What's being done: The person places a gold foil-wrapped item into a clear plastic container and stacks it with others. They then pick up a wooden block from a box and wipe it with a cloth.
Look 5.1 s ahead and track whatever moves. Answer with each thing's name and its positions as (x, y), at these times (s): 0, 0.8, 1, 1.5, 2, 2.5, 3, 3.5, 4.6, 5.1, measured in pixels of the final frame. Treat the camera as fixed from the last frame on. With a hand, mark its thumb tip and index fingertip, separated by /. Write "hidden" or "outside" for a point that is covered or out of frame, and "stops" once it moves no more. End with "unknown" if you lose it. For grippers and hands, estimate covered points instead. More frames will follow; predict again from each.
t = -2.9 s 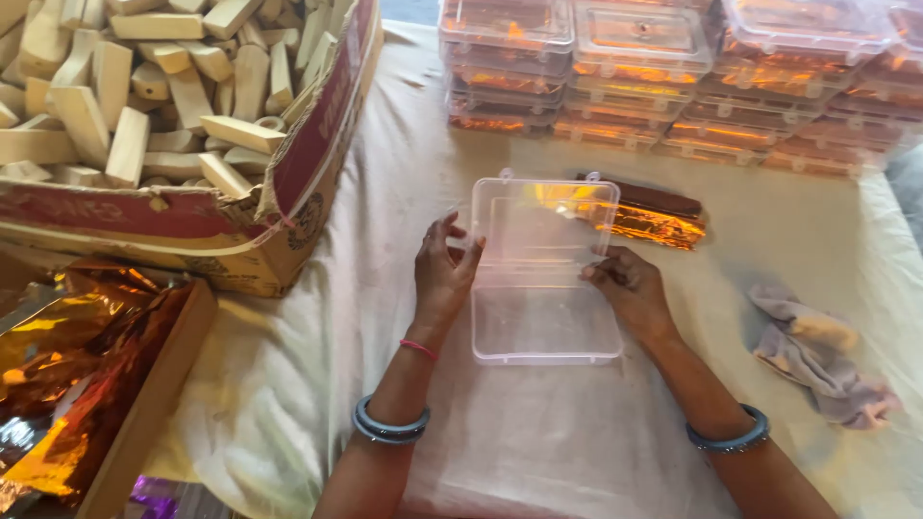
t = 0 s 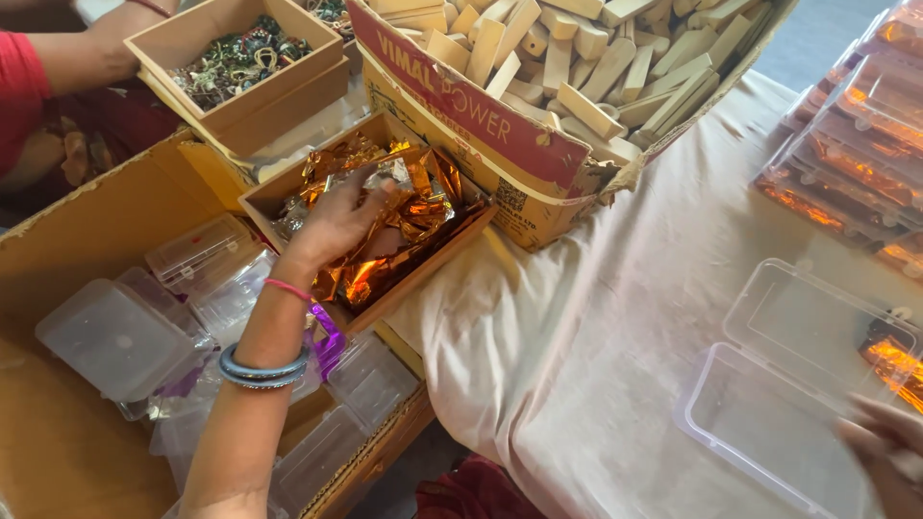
clear hinged plastic container: (800, 396) (800, 396) (800, 396) (800, 396) (800, 396) (800, 396) (800, 396) (770, 383) (764, 378) (763, 373)
shiny orange foil packet: (897, 369) (897, 369) (897, 369) (897, 369) (897, 369) (897, 369) (883, 414) (877, 408) (726, 407) (731, 388)
smooth pinkish stone: (387, 242) (389, 252) (395, 249) (404, 202) (407, 218) (403, 226) stops
bunch of orange and silver foil sheets: (378, 223) (369, 213) (373, 212) (365, 228) (397, 221) stops
left hand: (391, 189)/(373, 168) (348, 169)/(376, 177) (355, 171)/(386, 186) (356, 174)/(396, 186) (326, 167)/(344, 154) (677, 402)/(689, 327) (729, 441)/(747, 363) (721, 349)/(721, 308) (712, 333)/(716, 317) (715, 379)/(722, 350)
right hand: (803, 417)/(813, 384) (393, 278)/(394, 236) (399, 272)/(403, 213) (401, 228)/(414, 175) (436, 241)/(437, 196) outside outside outside (776, 436)/(777, 404) (772, 414)/(785, 397)

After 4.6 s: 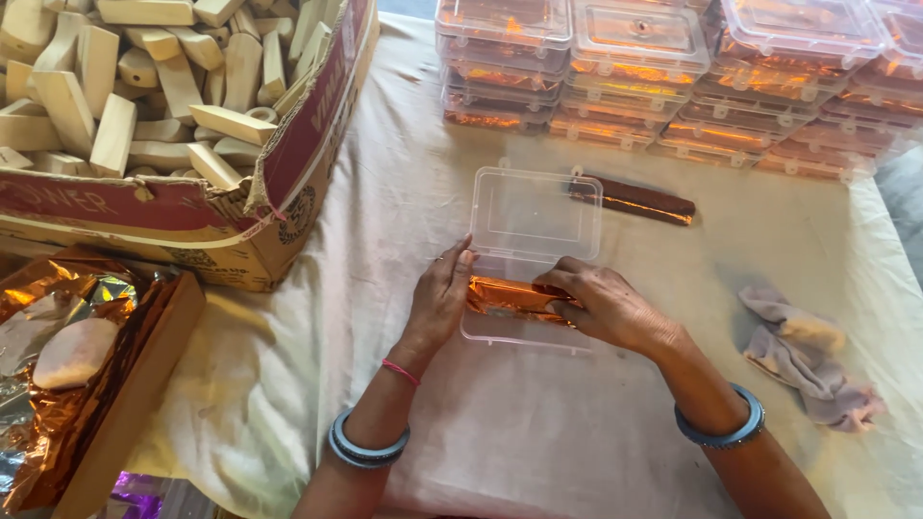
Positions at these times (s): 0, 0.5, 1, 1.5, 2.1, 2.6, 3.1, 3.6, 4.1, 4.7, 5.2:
clear hinged plastic container: (531, 261) (528, 258) (528, 257) (526, 257) (531, 256) (533, 253) (638, 260) stops
shiny orange foil packet: (522, 300) (518, 282) (526, 282) (526, 278) (529, 278) (531, 275) (578, 276) (630, 277) stops
dark copper foil packet: (632, 199) (632, 199) (632, 199) (632, 199) (626, 196) (675, 220) (645, 291) (622, 311) (634, 314) stops
left hand: (467, 255)/(469, 235) (492, 290)/(483, 263) (487, 287)/(481, 270) (487, 286)/(485, 263) (474, 270)/(461, 259) (474, 268)/(468, 256) (564, 239)/(564, 231) (582, 294)/(587, 281) (586, 288)/(587, 275) (591, 289)/(581, 284) (604, 301)/(589, 291)
right hand: (551, 307)/(540, 281) (544, 289)/(545, 270) (570, 285)/(574, 268) (575, 288)/(580, 271) (648, 195)/(647, 184) (688, 229)/(691, 210) (682, 298)/(664, 277) (642, 317)/(632, 296) (699, 319)/(691, 305) (691, 324)/(688, 317) (688, 327)/(686, 316)

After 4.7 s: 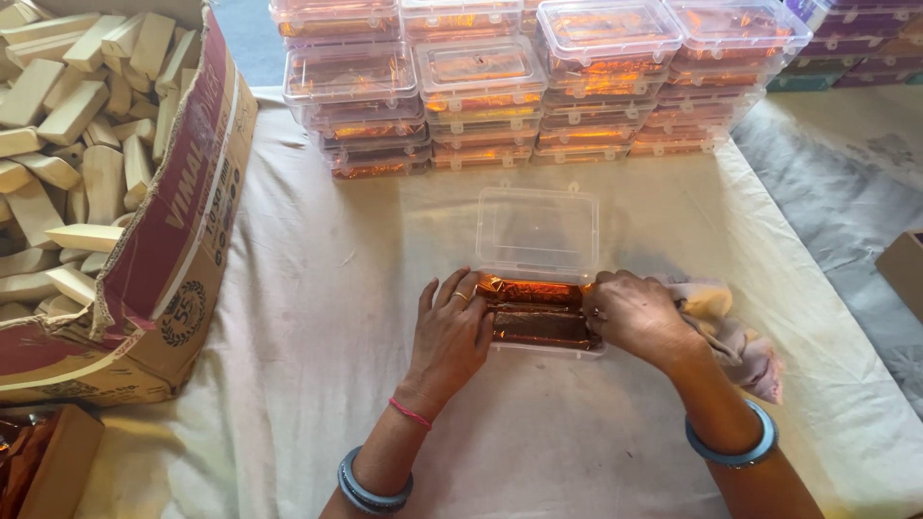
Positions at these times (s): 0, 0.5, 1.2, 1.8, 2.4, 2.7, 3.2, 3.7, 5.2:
clear hinged plastic container: (538, 274) (538, 273) (523, 280) (512, 276) (516, 274) (519, 272) (514, 276) (514, 281) (521, 268)
shiny orange foil packet: (532, 291) (532, 291) (520, 300) (507, 293) (517, 290) stops
dark copper foil packet: (541, 329) (544, 330) (524, 334) (514, 329) stops
closed clear container of foil packets: (737, 35) (737, 35) (737, 35) (737, 35) (725, 38) (722, 40) (744, 60) (618, 98) (357, 50)
left hand: (491, 316)/(483, 312) (502, 325)/(490, 318) (456, 317)/(441, 270) (450, 306)/(446, 281) (447, 309)/(444, 281) (452, 307)/(447, 278) (450, 308)/(445, 281) (451, 310)/(446, 283) (317, 152)/(290, 137)
right hand: (593, 322)/(591, 316) (589, 327)/(587, 316) (562, 307)/(575, 272) (551, 297)/(563, 273) (792, 37)/(793, 60) (787, 33)/(798, 46) (810, 72)/(796, 77) (706, 110)/(690, 108) (503, 100)/(519, 85)

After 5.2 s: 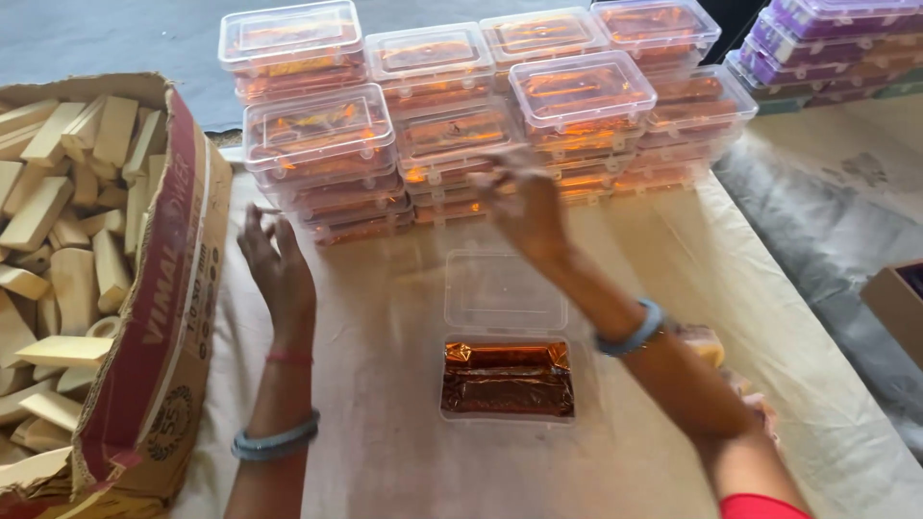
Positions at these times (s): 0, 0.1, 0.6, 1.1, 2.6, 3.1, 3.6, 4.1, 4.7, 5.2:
closed clear container of foil packets: (581, 95) (581, 95) (579, 93) (566, 96) (464, 108) stops
closed clear container of foil packets: (692, 104) (692, 104) (692, 104) (692, 104) (682, 102) (725, 113) (464, 37) (329, 87) (307, 86) (307, 86)
left hand: (288, 223)/(259, 206) (309, 251)/(281, 232) (384, 306)/(369, 288) (409, 320)/(398, 297) (418, 323)/(412, 300) (422, 327)/(416, 302) (427, 333)/(421, 308) (424, 334)/(418, 310) (414, 336)/(411, 308) (417, 333)/(412, 305)
right hand: (479, 163)/(495, 145) (569, 146)/(582, 136) (629, 90)/(647, 104) (634, 100)/(649, 102) (742, 93)/(755, 103) (779, 115)/(789, 120) (568, 61)/(574, 62) (357, 93)/(413, 60) (468, 88)/(499, 53) (694, 18)/(720, 27)

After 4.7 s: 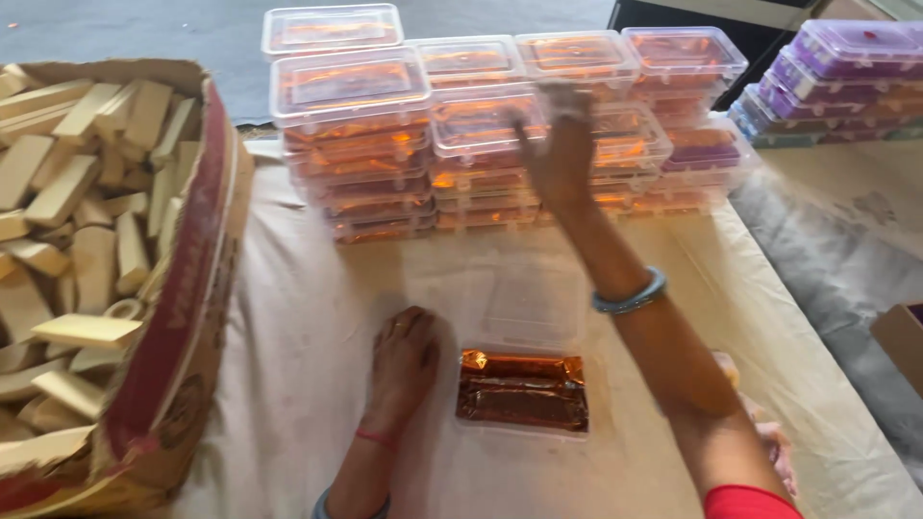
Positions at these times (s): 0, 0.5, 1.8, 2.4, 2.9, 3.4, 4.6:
closed clear container of foil packets: (355, 131) (355, 131) (355, 131) (355, 131) (355, 131) (355, 131) (317, 165)
closed clear container of foil packets: (490, 123) (490, 123) (490, 123) (490, 123) (490, 123) (490, 123) (477, 143)
closed clear container of foil packets: (350, 91) (350, 91) (350, 91) (350, 91) (350, 91) (350, 91) (308, 109)
closed clear container of foil packets: (682, 56) (682, 57) (547, 51) (483, 38) stops
stacks of filled clear containers: (433, 195) (433, 195) (433, 195) (433, 195) (433, 195) (433, 195) (408, 208)
left hand: (431, 344)/(430, 316) (434, 342)/(430, 313) (435, 350)/(432, 324) (434, 348)/(431, 321) (435, 351)/(429, 322) (368, 271)/(315, 242) (333, 261)/(304, 244)
right hand: (507, 107)/(540, 77) (716, 58)/(739, 69) (607, 60)/(610, 55) (526, 35)/(545, 41) (580, 208)/(583, 204) (550, 249)/(548, 221) (528, 264)/(525, 235)

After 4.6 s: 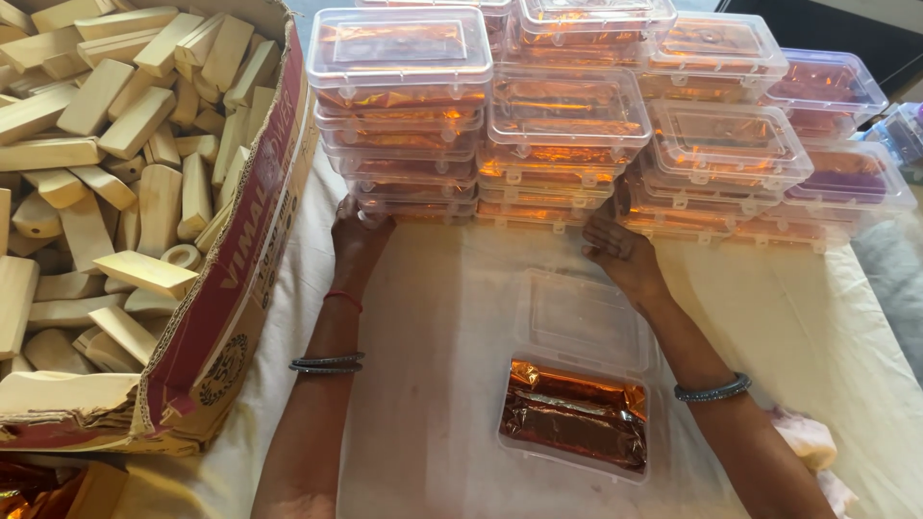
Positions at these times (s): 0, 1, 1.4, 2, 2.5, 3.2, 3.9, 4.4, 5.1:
closed clear container of foil packets: (399, 115) (358, 106) stops
closed clear container of foil packets: (567, 112) (524, 108) (527, 106) (528, 105) (526, 105) (525, 106) (529, 102) (526, 101) (522, 105)
closed clear container of foil packets: (399, 56) (355, 49) stops
closed clear container of foil packets: (594, 12) outside (604, 1) (607, 9) (598, 12) (586, 16) (548, 2) outside outside
stacks of filled clear containers: (479, 173) (443, 164) (446, 166) (447, 164) (444, 165) stops
left hand: (394, 217)/(369, 196) (368, 222)/(331, 194) (368, 222)/(333, 194) (369, 222)/(331, 193) (369, 222)/(331, 192) (367, 226)/(328, 193) (368, 228)/(326, 191) (364, 230)/(324, 192) (377, 222)/(319, 191)
right hand: (590, 250)/(591, 220) (585, 210)/(604, 162) (584, 175)/(608, 141) (581, 171)/(600, 137) (599, 159)/(600, 143) (572, 165)/(585, 141) (554, 167)/(555, 156) (557, 170)/(545, 155) (571, 156)/(549, 151)

